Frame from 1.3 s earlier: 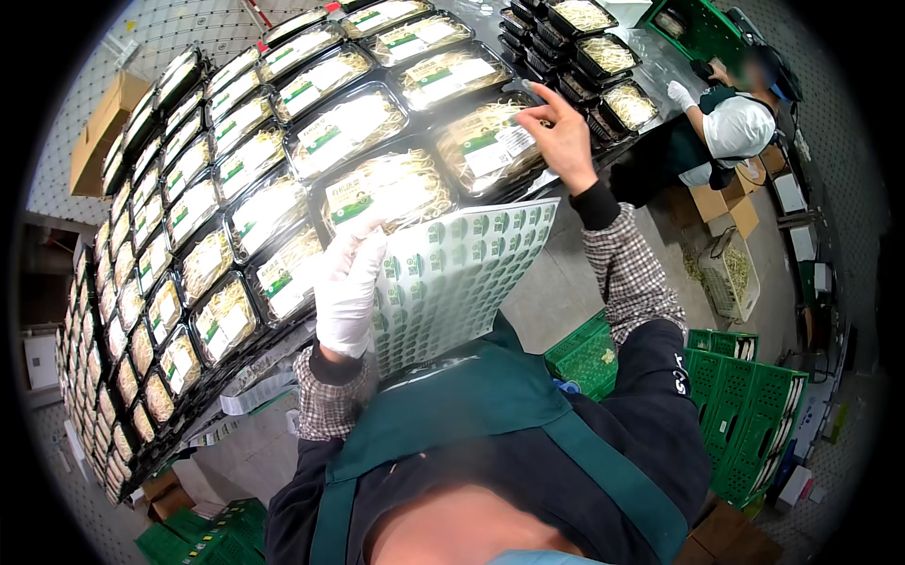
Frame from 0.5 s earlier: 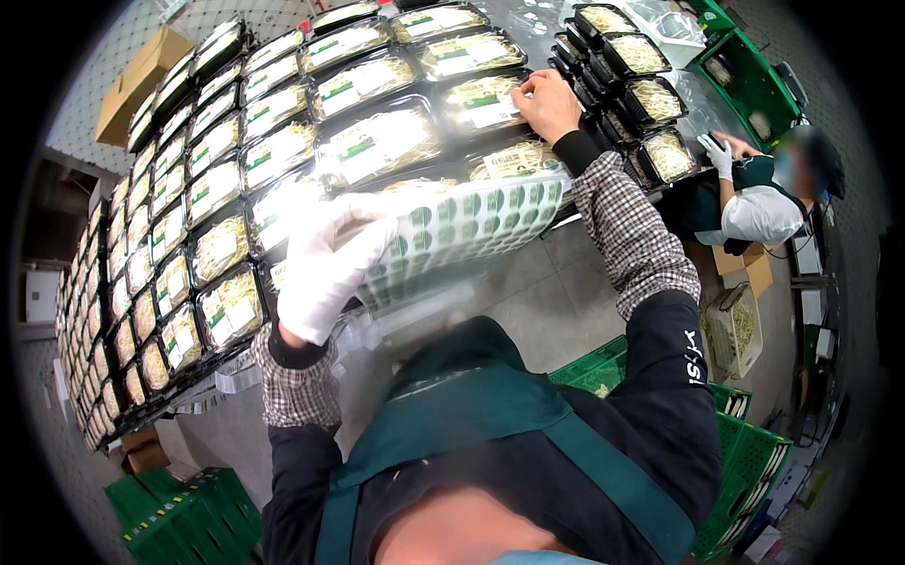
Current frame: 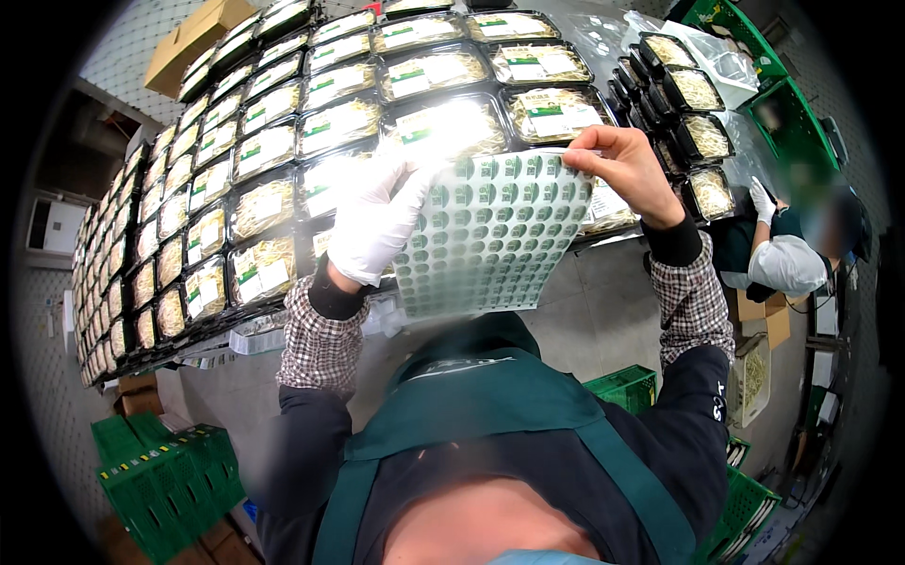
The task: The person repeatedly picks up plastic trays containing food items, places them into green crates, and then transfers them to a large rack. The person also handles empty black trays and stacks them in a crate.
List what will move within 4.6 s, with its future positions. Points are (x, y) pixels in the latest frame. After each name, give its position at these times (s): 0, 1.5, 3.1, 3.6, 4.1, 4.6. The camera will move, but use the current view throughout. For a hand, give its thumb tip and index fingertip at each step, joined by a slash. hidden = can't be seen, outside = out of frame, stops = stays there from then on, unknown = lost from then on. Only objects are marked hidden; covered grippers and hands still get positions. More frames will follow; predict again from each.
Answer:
sheet of round green stickers: (488, 233) (481, 207) (393, 248) (371, 296) (336, 342) (383, 344)
left hand: (437, 177)/(437, 171) (392, 191)/(395, 183) (331, 208)/(323, 182) (322, 268)/(326, 257) (339, 311)/(346, 301) (344, 326)/(349, 320)
right hand: (567, 159)/(567, 163) (549, 55)/(556, 40) (438, 152)/(439, 154) (407, 212)/(413, 182) (379, 313)/(353, 313) (505, 194)/(502, 154)

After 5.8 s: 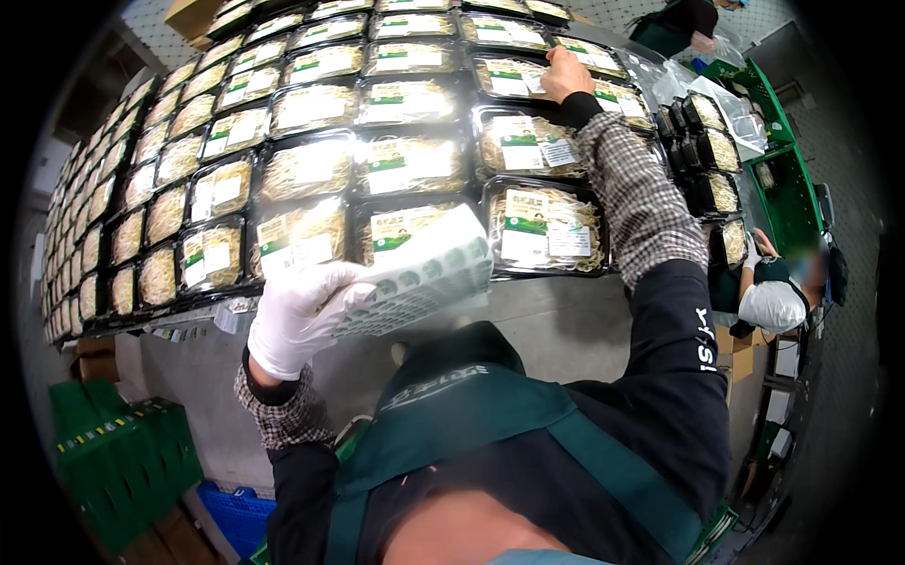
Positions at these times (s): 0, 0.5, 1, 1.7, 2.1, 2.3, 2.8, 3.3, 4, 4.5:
sheet of round green stickers: (410, 280) (357, 302) (366, 322) (327, 294) (332, 292) (306, 296) (269, 271) (217, 321) (243, 317) (256, 293)
left hand: (363, 287)/(362, 274) (350, 284)/(346, 254) (330, 285)/(340, 270) (265, 294)/(263, 297) (265, 301)/(261, 308) (254, 308)/(254, 323) (231, 267)/(231, 268) (203, 304)/(201, 284) (231, 274)/(238, 273) (234, 296)/(234, 294)
right hand: (524, 66)/(531, 59) (389, 263)/(393, 256) (375, 272)/(358, 270) (518, 31)/(529, 19) outside outside (334, 16)/(336, 19) (217, 273)/(216, 257) (237, 256)/(227, 250) (435, 16)/(452, 10)

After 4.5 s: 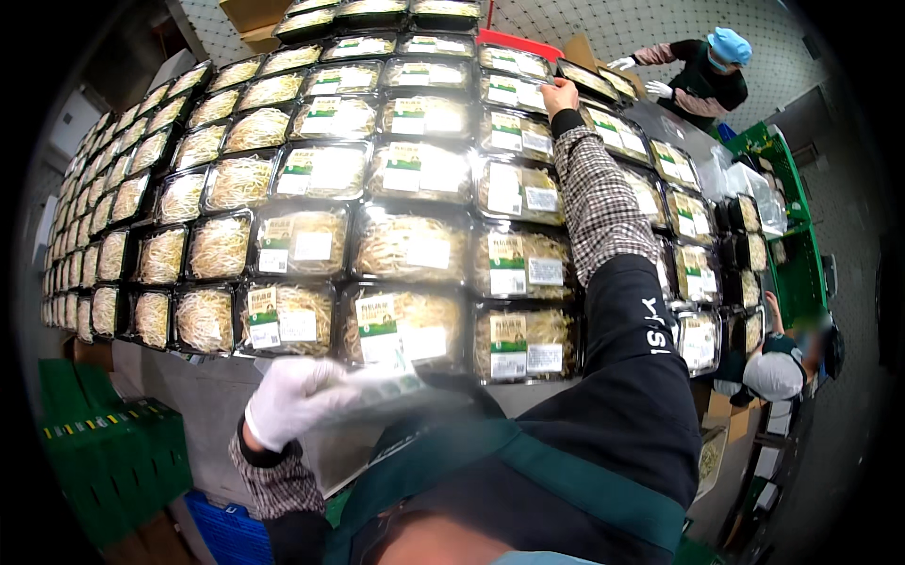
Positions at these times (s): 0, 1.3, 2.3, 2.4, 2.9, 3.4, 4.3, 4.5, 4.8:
sheet of round green stickers: (382, 395) (369, 403) (362, 457) (382, 436) (379, 436) (399, 443) (395, 446) (377, 451) (346, 460)
left hand: (356, 398)/(348, 390) (367, 383)/(356, 376) (365, 415)/(370, 394) (361, 409)/(362, 396) (357, 448)/(353, 434) (373, 449)/(366, 433) (393, 442)/(387, 427) (364, 454)/(360, 420) (326, 440)/(330, 437)
right hand: (540, 86)/(555, 83) (419, 295)/(403, 279) (389, 416)/(362, 409) (447, 299)/(454, 258) (553, 178)/(558, 148) (551, 238)/(573, 219) (452, 406)/(456, 380) (419, 437)/(425, 424) (391, 446)/(387, 426)

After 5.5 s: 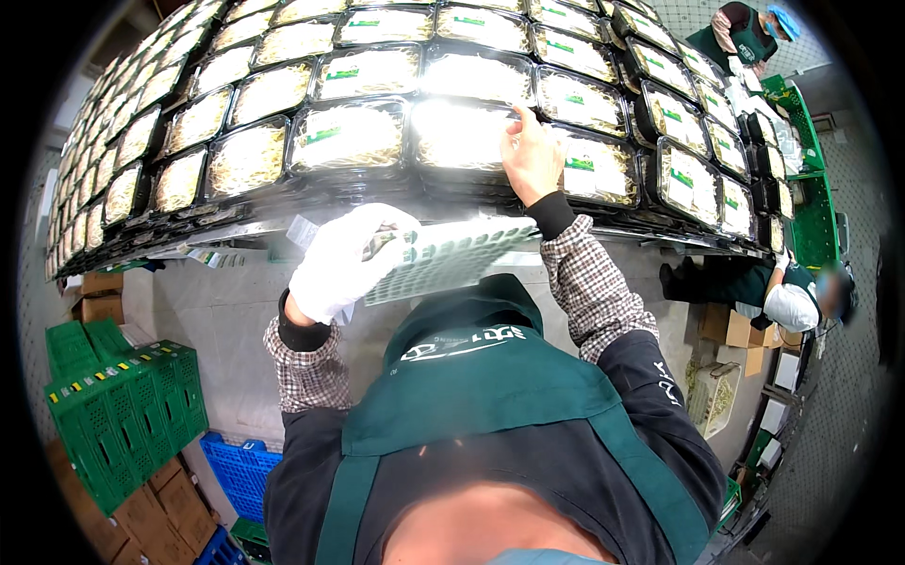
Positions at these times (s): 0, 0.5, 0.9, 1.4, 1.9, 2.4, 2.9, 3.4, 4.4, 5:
sheet of round green stickers: (445, 257) (429, 200) (420, 169) (403, 197) (438, 199) (448, 161) (443, 112) (441, 116) (352, 101) (302, 170)
left hand: (405, 248)/(410, 233) (372, 182)/(371, 157) (366, 142)/(360, 124) (351, 149)/(353, 142) (359, 158)/(369, 154) (383, 134)/(397, 123) (386, 76)/(395, 75) (396, 84)/(392, 95) (261, 95)/(260, 89) (217, 188)/(210, 181)
right hand: (507, 134)/(519, 110) (501, 68)/(511, 73) (456, 108)/(447, 94) (409, 149)/(411, 132) (507, 16)/(514, 12) (516, 7)/(518, 7) outside (405, 10)/(399, 10) (412, 11)/(412, 27) (363, 82)/(356, 77)

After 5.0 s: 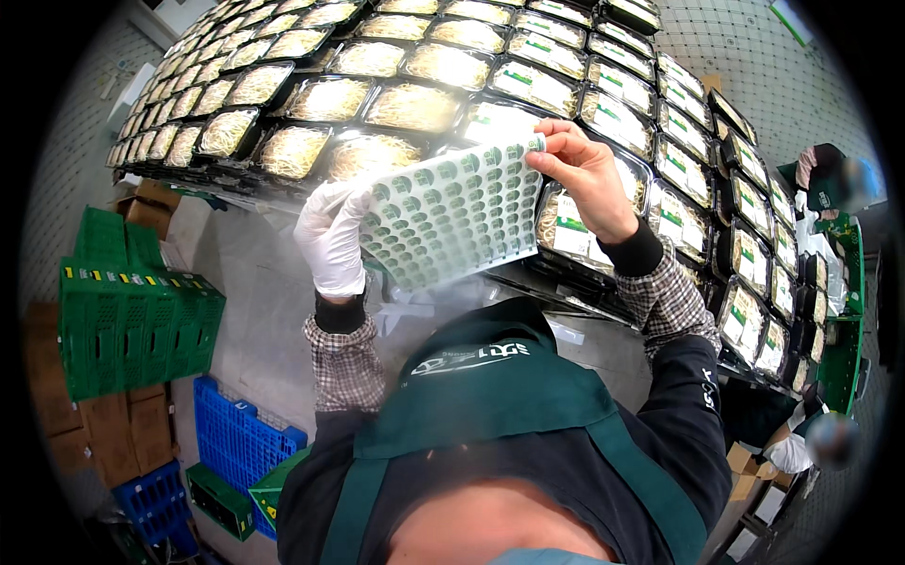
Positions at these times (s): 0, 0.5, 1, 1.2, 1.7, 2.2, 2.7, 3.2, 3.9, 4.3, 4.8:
sheet of round green stickers: (452, 215) (397, 266) (389, 263) (386, 266) (379, 291) (375, 272) (388, 222) (397, 222) (421, 224) (418, 213) (427, 197)
left hand: (363, 192)/(355, 180) (313, 245)/(304, 232) (328, 255)/(312, 249) (329, 248)/(317, 236) (319, 243)/(320, 238) (310, 236)/(306, 229) (324, 187)/(321, 178) (349, 170)/(347, 166) (365, 180)/(362, 174) (356, 178)/(351, 174) (355, 165)/(351, 161)
right hand: (532, 158)/(525, 148) (470, 204)/(465, 203) (461, 227)/(442, 198) (459, 220)/(447, 203) (529, 165)/(534, 146) (545, 158)/(554, 146) (546, 123)/(554, 119) (493, 121)/(487, 93) (561, 84)/(576, 67) (568, 82)/(584, 60) (576, 67)/(594, 55)

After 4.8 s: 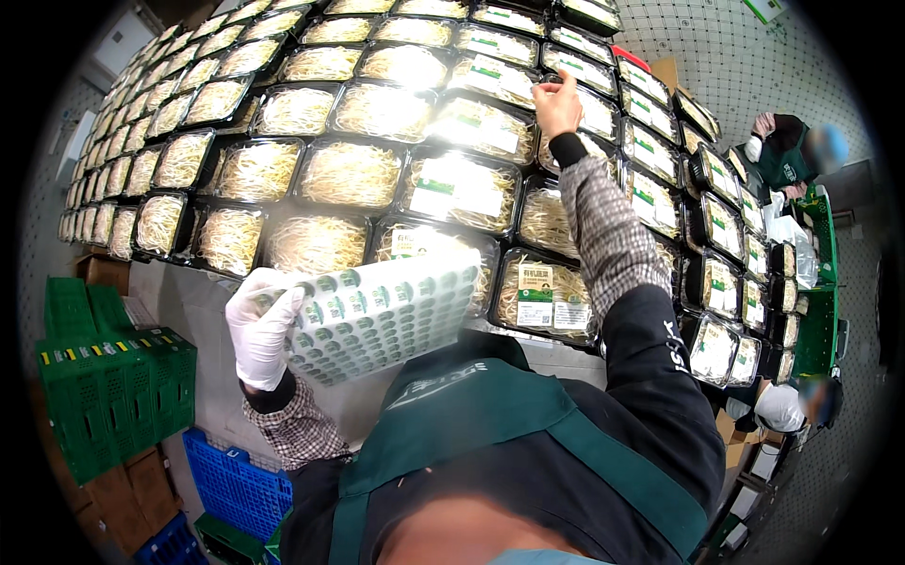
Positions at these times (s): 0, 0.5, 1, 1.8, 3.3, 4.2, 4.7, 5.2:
sheet of round green stickers: (382, 314) (381, 285) (365, 221) (396, 193) (388, 204) (300, 147) (283, 168) (283, 168)
left hand: (298, 290)/(292, 286) (289, 271)/(284, 258) (298, 191)/(294, 182) (364, 110)/(364, 118) (313, 142)/(297, 162) (233, 168)/(229, 156) (223, 326)/(213, 331) (235, 281)/(225, 281)
right hand: (531, 90)/(552, 73) (528, 77)/(536, 63) (518, 48)/(528, 49) (409, 120)/(410, 103) (595, 48)/(611, 47) (523, 26)/(539, 23) (522, 23)/(520, 15) (592, 287)/(592, 283)

